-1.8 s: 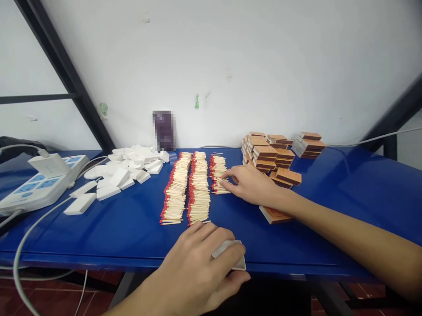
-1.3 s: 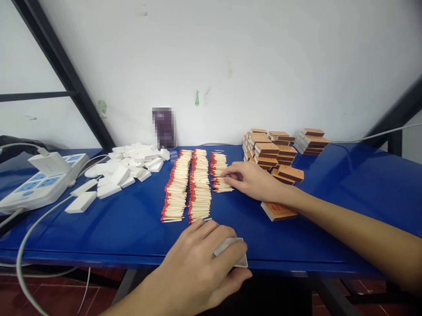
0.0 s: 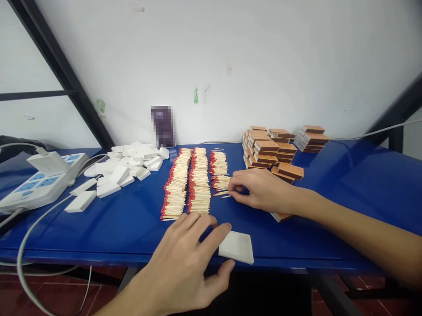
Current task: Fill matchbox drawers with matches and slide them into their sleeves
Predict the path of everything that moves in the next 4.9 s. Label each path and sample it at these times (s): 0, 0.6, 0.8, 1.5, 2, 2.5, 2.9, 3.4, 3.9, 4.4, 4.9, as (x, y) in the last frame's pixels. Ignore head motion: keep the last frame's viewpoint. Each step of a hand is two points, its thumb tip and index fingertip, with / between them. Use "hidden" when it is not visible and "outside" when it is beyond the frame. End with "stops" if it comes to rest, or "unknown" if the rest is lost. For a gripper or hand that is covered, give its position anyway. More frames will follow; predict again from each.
right hand: (233, 191)/(237, 196) (229, 192)/(231, 198) (231, 189)/(235, 195) (225, 193)/(225, 197) (231, 197)/(234, 199) (228, 189)/(230, 194) (231, 197)/(235, 201) (230, 190)/(232, 194) (228, 187)/(229, 192) (231, 191)/(233, 195) (228, 186)/(227, 191)

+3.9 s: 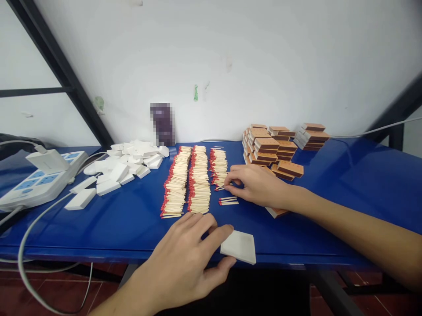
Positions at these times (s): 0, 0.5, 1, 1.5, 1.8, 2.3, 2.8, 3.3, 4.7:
right hand: (227, 185)/(228, 190) (231, 189)/(232, 193) (228, 184)/(226, 189) (228, 184)/(225, 189) (228, 182)/(225, 186) (228, 186)/(225, 189) (229, 190)/(229, 194) (226, 192)/(233, 196) (229, 184)/(231, 187)

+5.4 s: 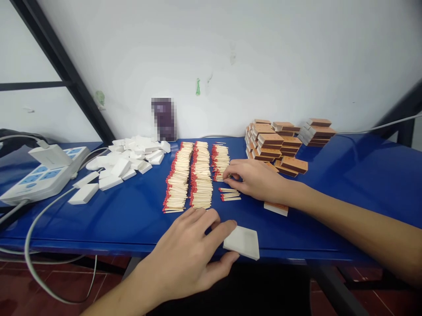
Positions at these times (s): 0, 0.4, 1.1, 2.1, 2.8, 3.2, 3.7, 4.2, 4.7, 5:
white matchbox drawer: (241, 241) (241, 242) (230, 224) (230, 222) (230, 221) (229, 223) (230, 223) (233, 223) (231, 221) (229, 219)
bunch of red-tipped matches: (230, 195) (230, 195) (229, 194) (228, 192) (233, 198) (227, 221) (227, 228) (232, 230) (230, 228) (228, 225)
left hand: (232, 251)/(237, 228) (231, 251)/(237, 228) (225, 234)/(226, 217) (223, 232)/(223, 214) (223, 232)/(224, 214) (226, 232)/(224, 220) (227, 233)/(228, 217) (226, 233)/(228, 226) (226, 230)/(223, 229) (222, 228)/(221, 217)
right hand: (227, 179)/(226, 182) (227, 179)/(230, 184) (228, 198)/(226, 192) (227, 191)/(229, 196) (232, 202)/(233, 206) (229, 220)/(231, 230) (235, 231)/(229, 238) (236, 191)/(236, 194) (237, 193)/(243, 196) (238, 192)/(244, 195)

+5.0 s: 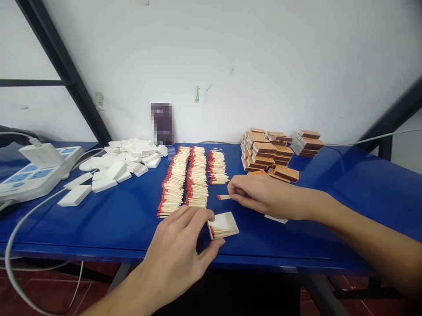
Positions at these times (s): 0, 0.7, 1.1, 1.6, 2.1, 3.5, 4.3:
white matchbox drawer: (223, 226) (225, 233) (227, 233) (223, 225) (228, 229) (229, 233) (229, 233)
bunch of red-tipped matches: (222, 232) (224, 237) (226, 239) (220, 232) (227, 234) (227, 239) (228, 239)
few red-tipped matches: (226, 197) (224, 231) (226, 234) hidden hidden hidden hidden
left hand: (216, 234)/(215, 223) (225, 244)/(221, 231) (220, 243)/(226, 232) (216, 233)/(222, 223) (222, 242)/(222, 231) (223, 246)/(226, 231) (223, 245)/(226, 234)
right hand: (233, 198)/(239, 202) (228, 235)/(233, 235) (236, 230)/(234, 237) (225, 228)/(222, 227) (237, 219)/(231, 215) (223, 184)/(221, 187) (223, 194)/(221, 195)

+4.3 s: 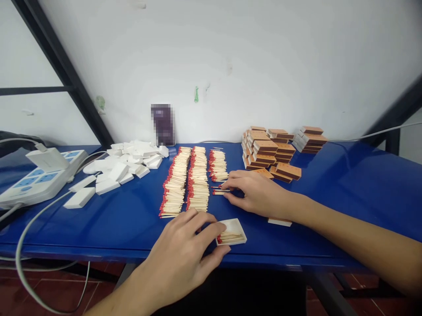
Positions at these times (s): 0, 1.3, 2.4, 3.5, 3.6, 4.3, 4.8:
right hand: (225, 193)/(223, 194) (228, 183)/(226, 186) (231, 189)/(229, 191) (231, 189)/(234, 196) (229, 185)/(231, 191) (224, 183)/(224, 185) (224, 182)/(223, 185)

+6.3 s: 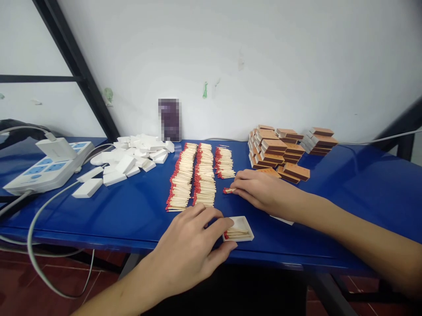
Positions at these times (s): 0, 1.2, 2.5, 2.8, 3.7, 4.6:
bunch of red-tipped matches: (231, 190) (233, 223) (236, 224) (235, 227) (235, 227) (231, 228)
few red-tipped matches: hidden (235, 191) (234, 190) (235, 196) (236, 197) (233, 219)
left hand: (231, 241)/(233, 229) (230, 236)/(232, 222) (229, 236)/(234, 222) (230, 237)/(233, 227) (229, 239)/(233, 229) (229, 236)/(231, 213)
right hand: (233, 190)/(230, 193) (233, 227)/(235, 235) (236, 196)/(231, 194) (236, 194)/(238, 198) (239, 195)/(240, 199) (235, 225)/(235, 227)

